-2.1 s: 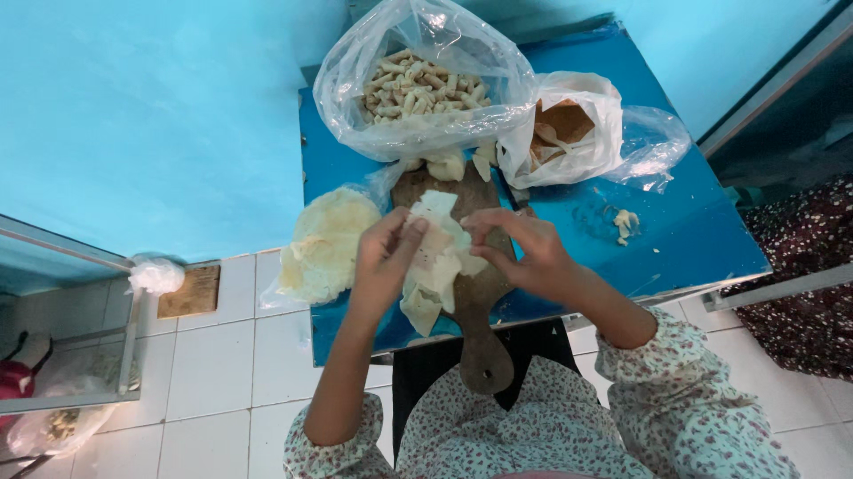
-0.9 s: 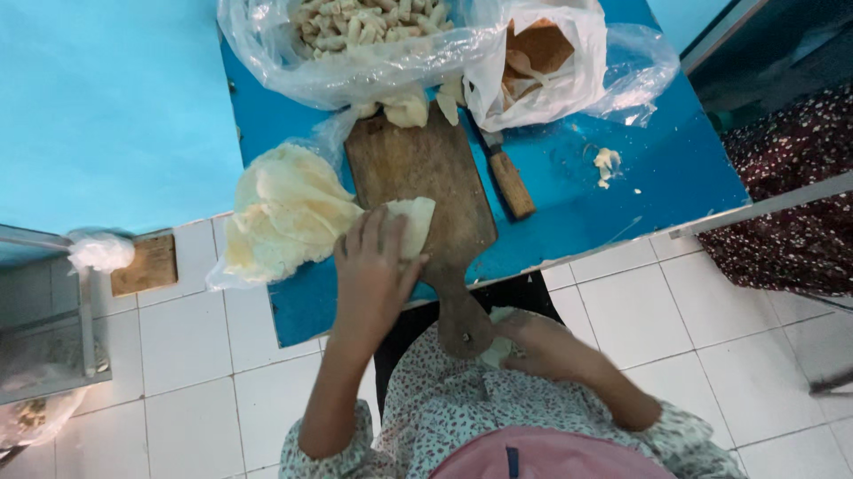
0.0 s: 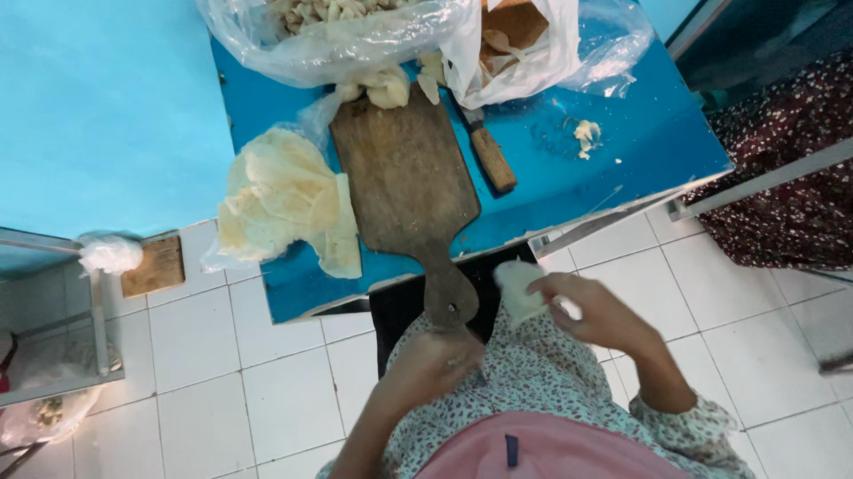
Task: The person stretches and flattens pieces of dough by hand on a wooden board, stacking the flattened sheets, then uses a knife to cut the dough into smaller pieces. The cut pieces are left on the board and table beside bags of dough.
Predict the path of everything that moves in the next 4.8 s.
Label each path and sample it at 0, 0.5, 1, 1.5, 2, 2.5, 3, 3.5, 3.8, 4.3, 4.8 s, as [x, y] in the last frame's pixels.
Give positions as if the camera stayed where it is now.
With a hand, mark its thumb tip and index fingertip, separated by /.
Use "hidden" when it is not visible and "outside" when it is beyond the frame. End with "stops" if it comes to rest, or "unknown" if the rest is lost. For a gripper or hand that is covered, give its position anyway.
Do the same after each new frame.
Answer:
thin whitish round dough sheet: [520, 289] [560, 297] [553, 281] [533, 283] [463, 287] [379, 120] [373, 162] [371, 169] stops
thin cream round dough sheet: [339, 233] [339, 233] [339, 233] [339, 233] [339, 233] [338, 231] [337, 230] [337, 228] [339, 220] [327, 224] [357, 227]
left hand: [469, 367]/[467, 340] [436, 274]/[420, 243] [463, 277]/[447, 248] [480, 317]/[469, 278] [453, 346]/[428, 250] [345, 144]/[344, 135] [341, 212]/[330, 185] [306, 186]/[305, 184] [310, 189]/[308, 183] [275, 222]/[253, 213] [274, 222]/[269, 169]
right hand: [553, 310]/[535, 290] [593, 297]/[579, 266] [576, 287]/[563, 260] [559, 290]/[543, 260] [488, 265]/[470, 220] [443, 111]/[446, 69] [446, 192]/[433, 176] [426, 186]/[412, 172] [339, 207]/[305, 157] [281, 201]/[268, 156] [294, 184]/[271, 152]

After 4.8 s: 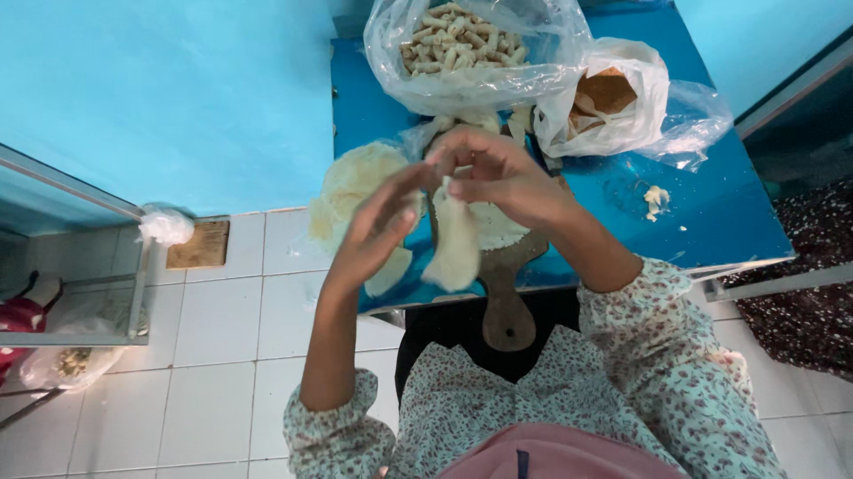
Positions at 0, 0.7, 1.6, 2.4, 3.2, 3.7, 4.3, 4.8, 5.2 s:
thin cream round dough sheet: [454, 239] [533, 211] [510, 210] [505, 174] [500, 192] [503, 194] [500, 192] [498, 177] [494, 184]
left hand: [419, 218]/[422, 175] [549, 242]/[526, 190] [491, 186]/[506, 190] [467, 168]/[468, 126] [470, 177]/[473, 155] [492, 184]/[482, 168] [474, 168]/[470, 151] [447, 144]/[440, 119] [388, 246]/[382, 229]
right hand: [450, 190]/[438, 162] [549, 194]/[556, 161] [543, 209]/[554, 157] [538, 153]/[547, 119] [527, 172]/[520, 145] [527, 195]/[521, 141] [516, 170]/[515, 126] [523, 156]/[520, 120] [506, 172]/[496, 145]

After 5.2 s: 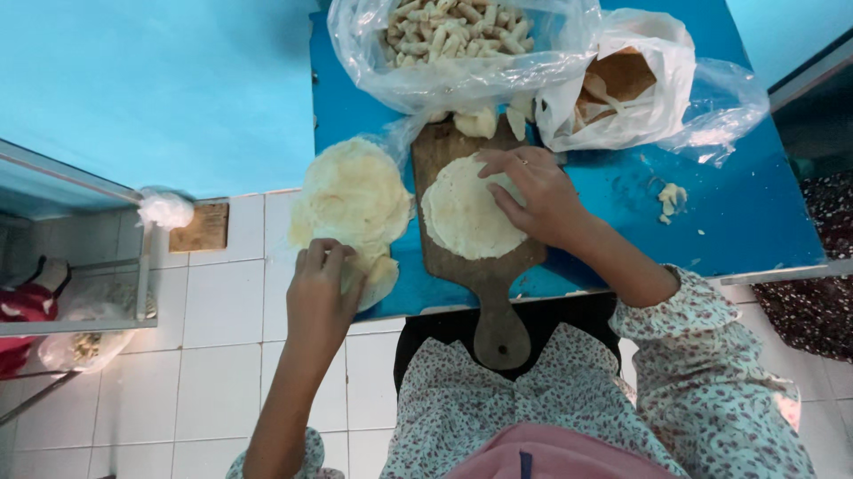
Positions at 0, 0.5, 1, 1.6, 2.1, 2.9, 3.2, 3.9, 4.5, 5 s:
pale yellow round dough sheet: [372, 275] [367, 297] [368, 298] [451, 321] [489, 274] [485, 202] [479, 206] stops
pale yellow round dough sheet: hidden hidden hidden hidden hidden [369, 195] [369, 195] [364, 196] [352, 196] [480, 275]
left hand: [361, 274]/[353, 256] [343, 268]/[341, 262] [354, 293]/[340, 293] [430, 311]/[417, 281] [461, 284]/[453, 268] [452, 178]/[446, 173] [388, 175]/[381, 158] [395, 222]/[384, 206] [325, 177]/[327, 183] [425, 213]/[424, 207]
right hand: [494, 189]/[481, 161] [448, 259]/[433, 249] [440, 275]/[425, 270] [454, 293]/[439, 256] [533, 267]/[532, 229] [505, 167]/[505, 138] [505, 179]/[504, 156] [508, 188]/[503, 168] [515, 187]/[509, 159] [482, 239]/[471, 212]

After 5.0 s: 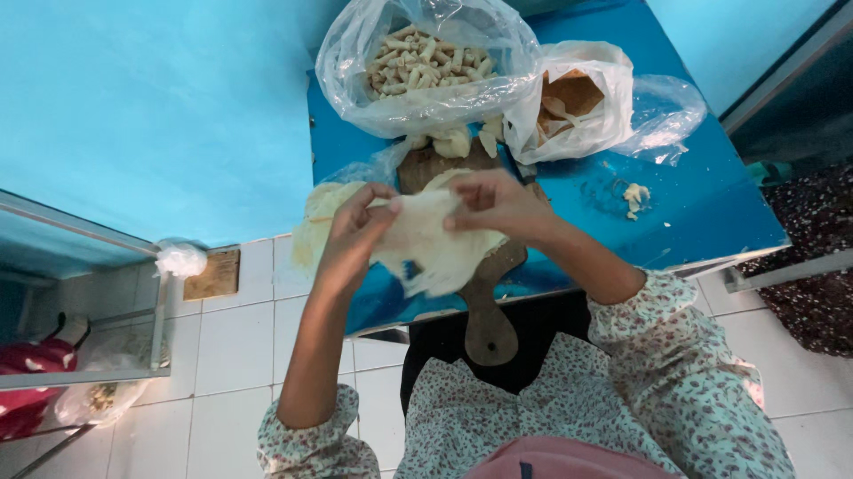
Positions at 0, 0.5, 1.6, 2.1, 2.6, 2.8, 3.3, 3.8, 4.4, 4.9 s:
pale yellow round dough sheet: [433, 239] [449, 187] [447, 213] [447, 213] [447, 213] [447, 213] [447, 213] hidden hidden hidden
thin ragged-edged dough sheet: hidden [341, 219] [343, 207] [345, 207] [309, 214] [369, 231] [439, 166] [446, 197] [448, 204] [450, 208]
left hand: [395, 206]/[395, 203] [429, 221]/[439, 200] [373, 243]/[367, 230] [367, 232]/[366, 224] [259, 190]/[270, 187] [312, 203]/[329, 197] [402, 162]/[387, 131] [432, 226]/[446, 190] [434, 242]/[444, 207] [372, 237]/[368, 222]
right hand: [448, 228]/[438, 207] [486, 217]/[478, 212] [490, 244]/[485, 219] [498, 240]/[492, 219] [470, 229]/[465, 206] [416, 246]/[402, 182] [464, 145]/[455, 99] [484, 226]/[463, 184] [501, 223]/[471, 193] [502, 213]/[486, 199]

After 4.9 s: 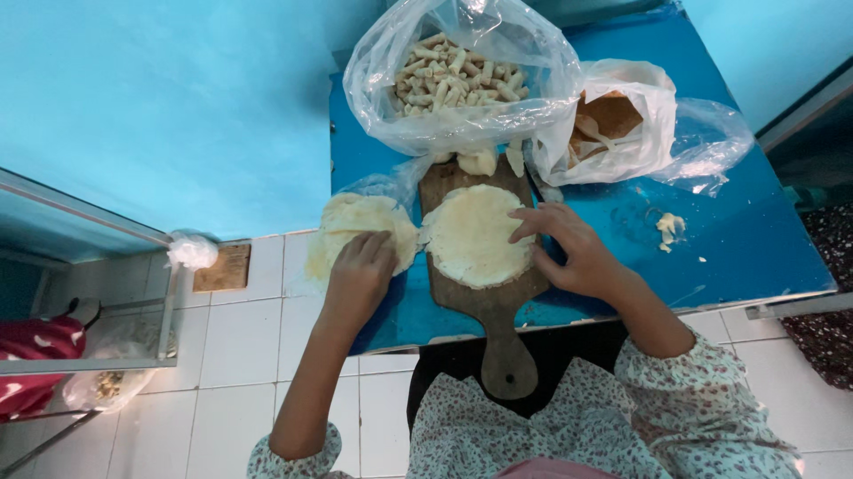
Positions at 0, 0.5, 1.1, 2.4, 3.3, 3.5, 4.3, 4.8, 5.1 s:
torn pale dough sheet: hidden hidden [344, 220] [475, 288] [548, 258] [562, 261] [500, 253] [560, 152] [537, 169]
smooth round dough sheet: hidden hidden [359, 264] [439, 340] [404, 319] [370, 298] [383, 292] [392, 287] [385, 280]
left hand: [394, 262]/[391, 246] [400, 256]/[398, 243] [307, 253]/[320, 245] [397, 322]/[436, 292] [344, 325]/[378, 291] [326, 309]/[355, 273] [445, 261]/[440, 257] [401, 281]/[390, 267] [392, 300]/[377, 270]
right hand: [536, 248]/[521, 234] [539, 249]/[522, 231] [456, 317]/[458, 267] [464, 338]/[460, 309] [566, 254]/[573, 215] [572, 250]/[571, 213] [524, 286]/[526, 226] [572, 168]/[571, 130] [574, 196]/[572, 160]

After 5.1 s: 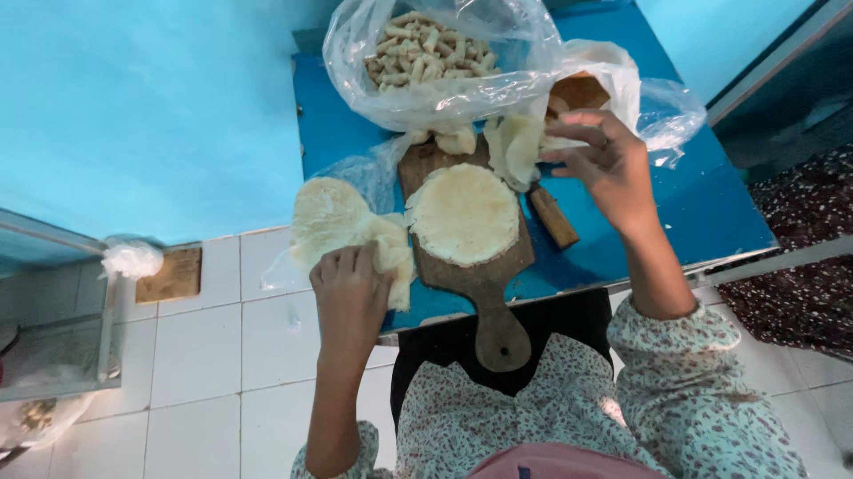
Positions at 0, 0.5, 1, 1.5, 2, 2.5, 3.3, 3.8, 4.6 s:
torn pale dough sheet: [514, 148] [513, 144] [513, 144] [513, 144] [513, 144] [513, 144] [513, 144] [513, 144] [521, 125]
smooth round dough sheet: [384, 255] [436, 267] [492, 247] [506, 266] [485, 197] [507, 188] [485, 186] [495, 171] [468, 172]
folded pale dough sheet: [386, 240] [386, 240] [386, 240] [386, 240] [386, 240] [386, 240] [386, 240] [386, 240] [366, 195]
left hand: [392, 276]/[374, 245] [430, 255]/[421, 246] [450, 229]/[444, 229] [461, 242]/[457, 237] [443, 176]/[432, 172] [458, 179]/[461, 166] [492, 235]/[475, 206] [497, 237]/[487, 197] [419, 207]/[402, 183]
right hand: [570, 159]/[569, 122] [444, 296]/[440, 216] [522, 241]/[517, 190] [541, 231]/[529, 182] [498, 155]/[501, 111] [516, 196]/[507, 153] [504, 179]/[500, 149] [531, 168]/[527, 126] [527, 134]/[515, 106]

